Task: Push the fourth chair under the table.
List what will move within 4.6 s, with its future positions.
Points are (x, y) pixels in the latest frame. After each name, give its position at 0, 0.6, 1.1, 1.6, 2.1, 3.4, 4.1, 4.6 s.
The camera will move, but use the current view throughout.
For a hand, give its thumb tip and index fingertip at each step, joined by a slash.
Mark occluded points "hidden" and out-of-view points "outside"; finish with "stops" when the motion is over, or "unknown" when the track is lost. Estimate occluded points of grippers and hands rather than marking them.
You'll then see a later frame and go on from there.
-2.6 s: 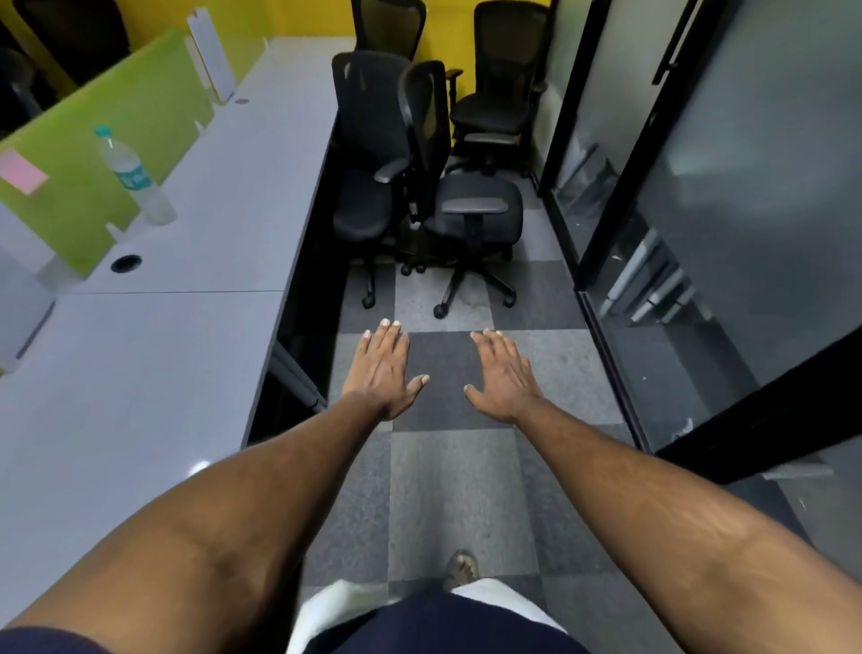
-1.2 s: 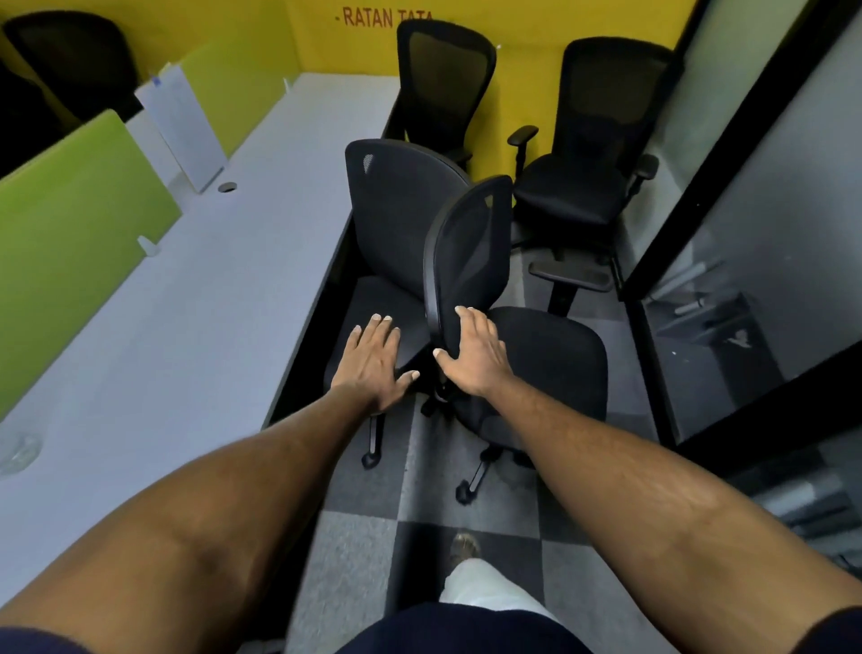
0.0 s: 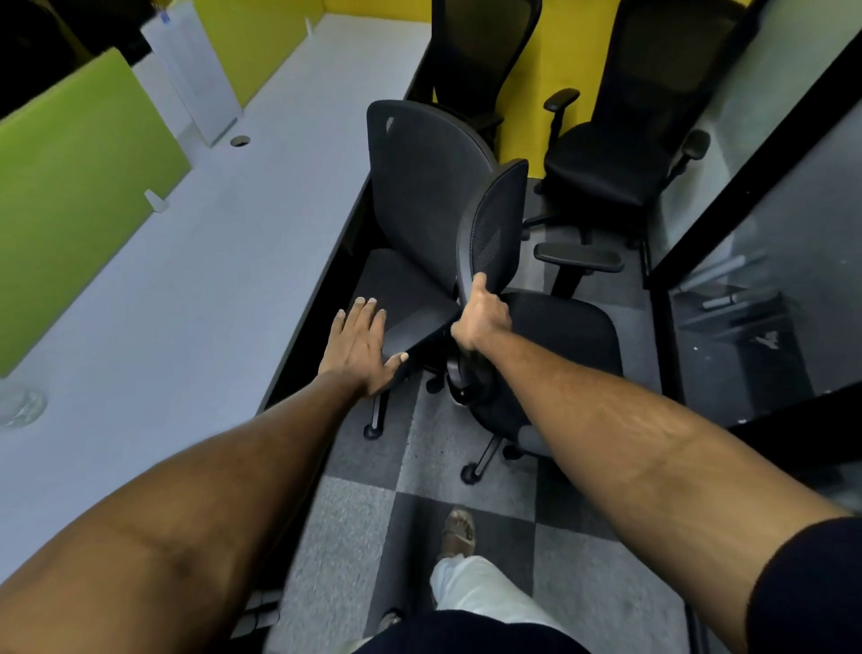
black mesh-back office chair: (519, 330) (562, 372) (593, 402) (578, 422) (559, 462) outside outside outside
left hand: (403, 348)/(377, 306) (494, 381)/(486, 318) (595, 420)/(603, 395) (564, 463)/(570, 454) (557, 580)/(565, 593) outside unknown
right hand: (465, 328)/(478, 289) (643, 473)/(630, 415) (730, 510)/(731, 480) (722, 577)/(712, 549) outside outside unknown

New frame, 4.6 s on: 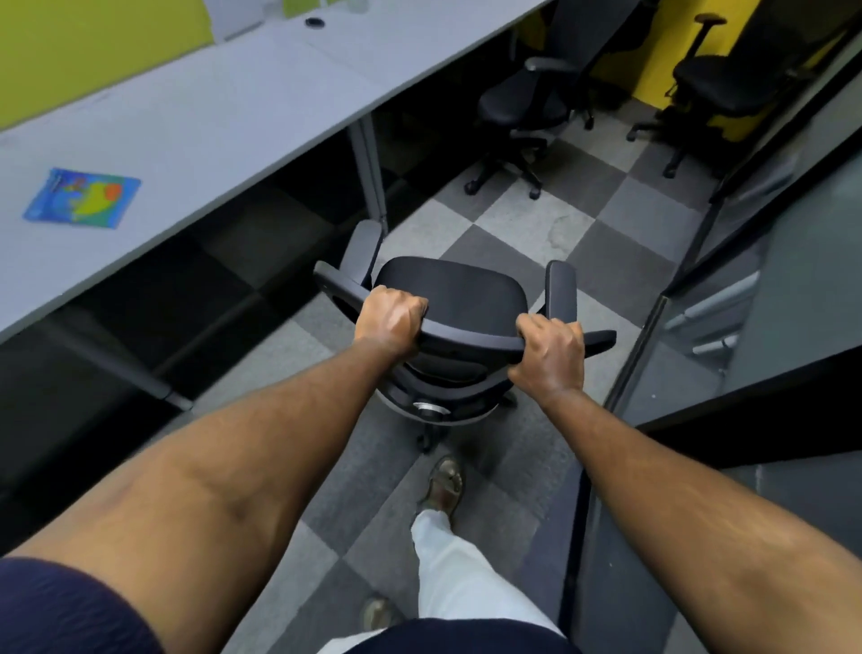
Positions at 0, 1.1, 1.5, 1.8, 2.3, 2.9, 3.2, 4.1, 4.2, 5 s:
black mesh-back office chair: (451, 332) (316, 418) (256, 467) (185, 531) (91, 585) outside outside outside outside outside
left hand: (400, 335)/(405, 331) (250, 519)/(252, 515) (172, 624)/(179, 618) outside outside outside outside outside outside outside
right hand: (527, 363)/(528, 345) (398, 435)/(385, 419) (328, 474)/(305, 461) (247, 519)/(217, 509) (114, 556)/(72, 563) outside outside outside outside outside

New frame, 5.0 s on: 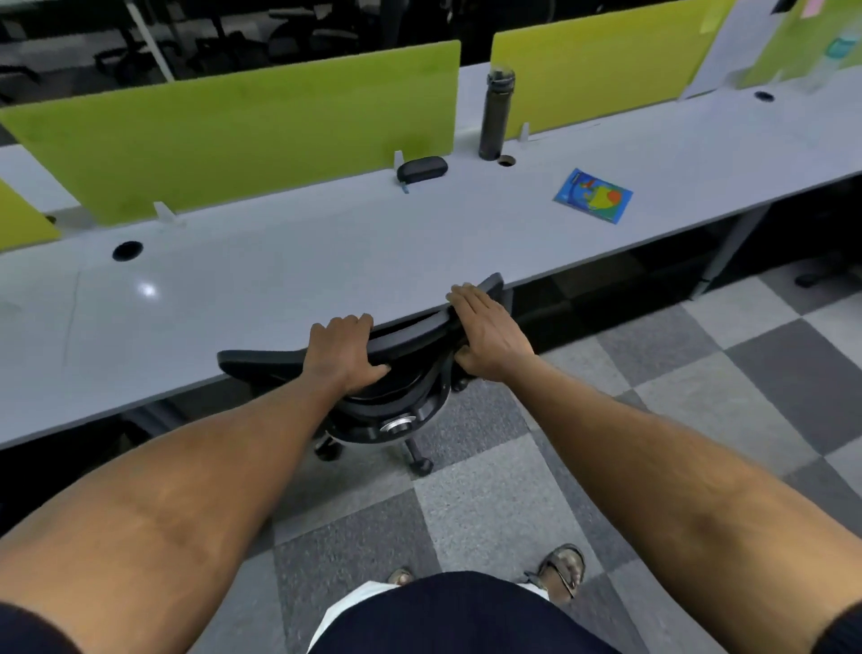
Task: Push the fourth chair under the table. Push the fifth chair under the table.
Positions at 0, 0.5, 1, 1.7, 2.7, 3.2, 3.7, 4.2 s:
black mesh-back office chair: (393, 375) (412, 329) (412, 329) hidden hidden hidden hidden hidden
left hand: (387, 366)/(365, 335) (599, 341)/(596, 272) (826, 341)/(832, 275) outside outside outside outside outside
right hand: (459, 350)/(454, 295) (654, 364)/(689, 303) outside outside outside outside outside outside

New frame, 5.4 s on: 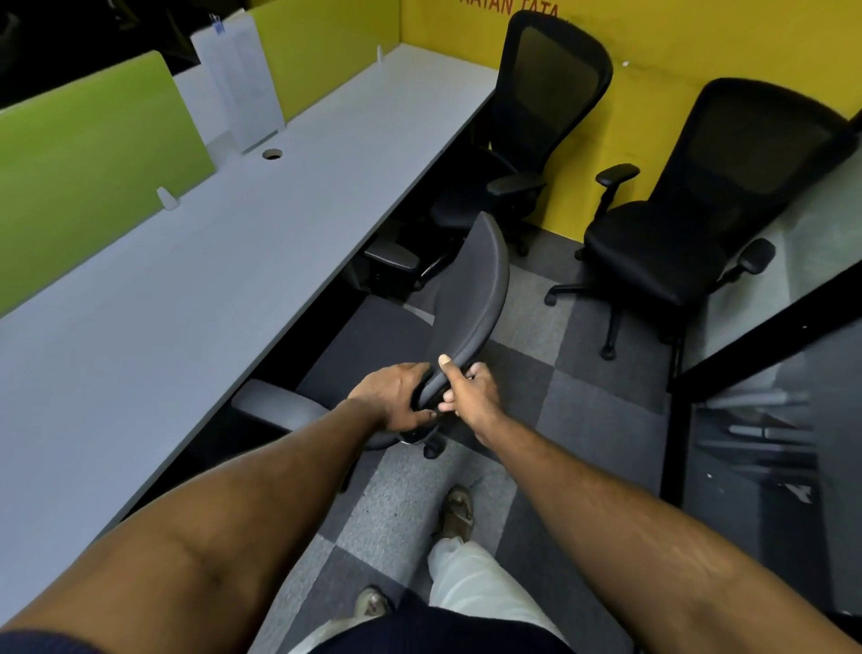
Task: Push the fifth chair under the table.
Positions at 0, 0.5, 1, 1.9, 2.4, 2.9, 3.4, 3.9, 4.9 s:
dark grey office chair: (411, 344) (400, 348) (388, 372) (437, 459) (432, 457) (420, 488) (377, 602) outside outside
left hand: (436, 413)/(427, 370) (426, 396)/(425, 381) (403, 414)/(407, 401) (491, 588)/(496, 573) (499, 589)/(503, 569) (514, 650)/(515, 626) outside outside outside
right hand: (445, 356)/(460, 378) (490, 354)/(493, 323) (487, 367)/(466, 354) (584, 527)/(576, 506) (584, 515)/(570, 494) (583, 527)/(570, 518) outside outside outside

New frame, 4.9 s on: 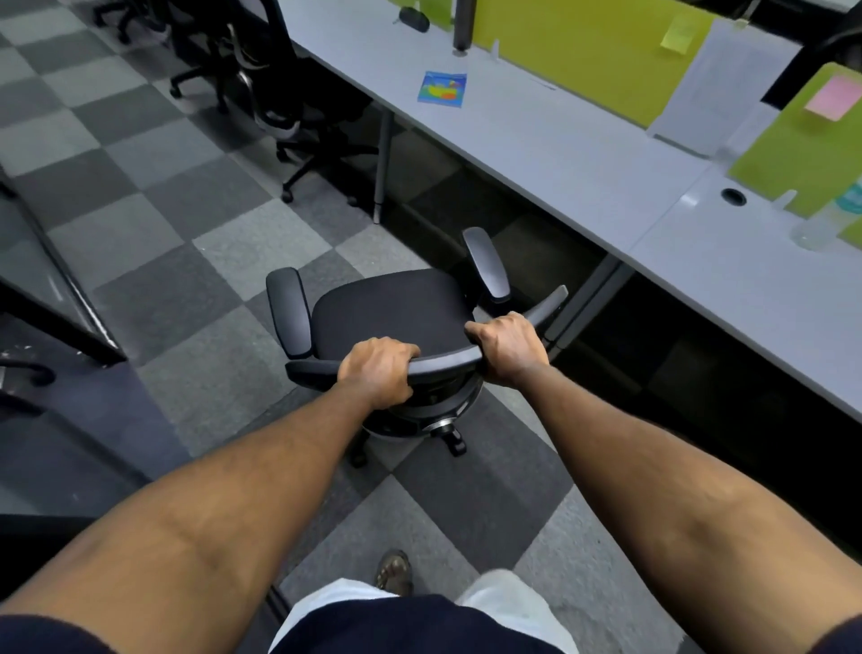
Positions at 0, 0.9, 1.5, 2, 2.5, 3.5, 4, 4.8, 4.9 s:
dark grey office chair: (407, 351) (392, 220) (400, 182) (428, 169) (450, 155) (412, 142) (421, 137) (434, 144) (432, 144)
left hand: (402, 380)/(414, 364) (402, 249)/(403, 239) (380, 201)/(390, 195) (398, 167)/(401, 162) (422, 138)/(427, 140) (395, 122)/(397, 121) (409, 117)/(410, 114) (420, 130)/(426, 123) (421, 130)/(430, 120)
right hand: (487, 359)/(483, 347) (459, 217)/(453, 214) (458, 200)/(449, 190) (458, 188)/(456, 174) (474, 166)/(474, 151) (430, 164)/(434, 146) (445, 155)/(447, 137) (450, 157)/(464, 140) (448, 154)/(470, 135)

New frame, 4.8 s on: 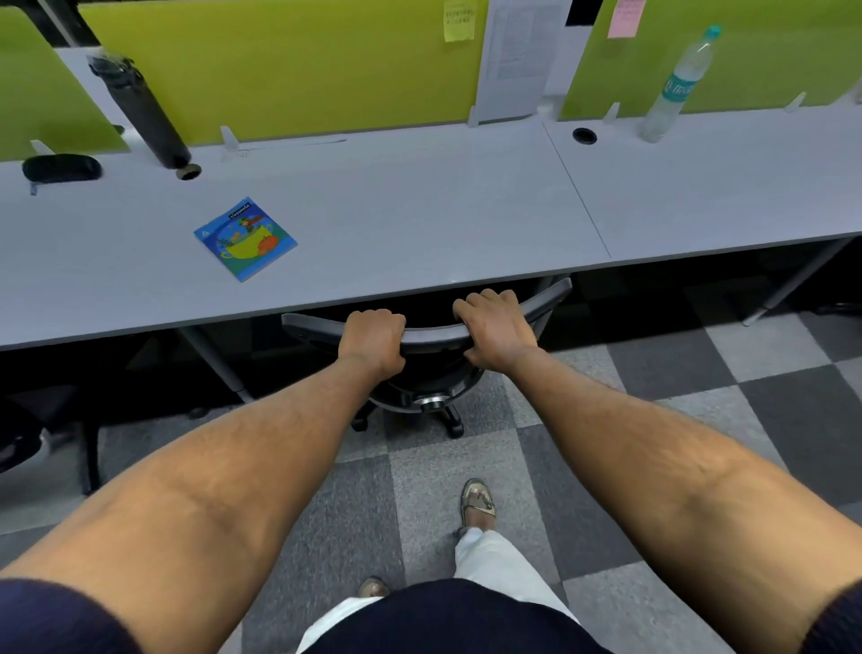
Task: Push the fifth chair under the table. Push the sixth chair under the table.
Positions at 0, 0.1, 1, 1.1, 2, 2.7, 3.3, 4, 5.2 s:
dark grey office chair: (431, 353) (432, 356) (503, 332) (503, 332) hidden hidden hidden hidden hidden
left hand: (397, 353)/(393, 339) (406, 356)/(396, 333) (660, 366)/(684, 308) (704, 364)/(730, 306) outside outside outside outside outside
right hand: (471, 352)/(467, 321) (472, 353)/(466, 309) (723, 406)/(760, 354) (766, 406)/(805, 357) outside outside outside outside outside

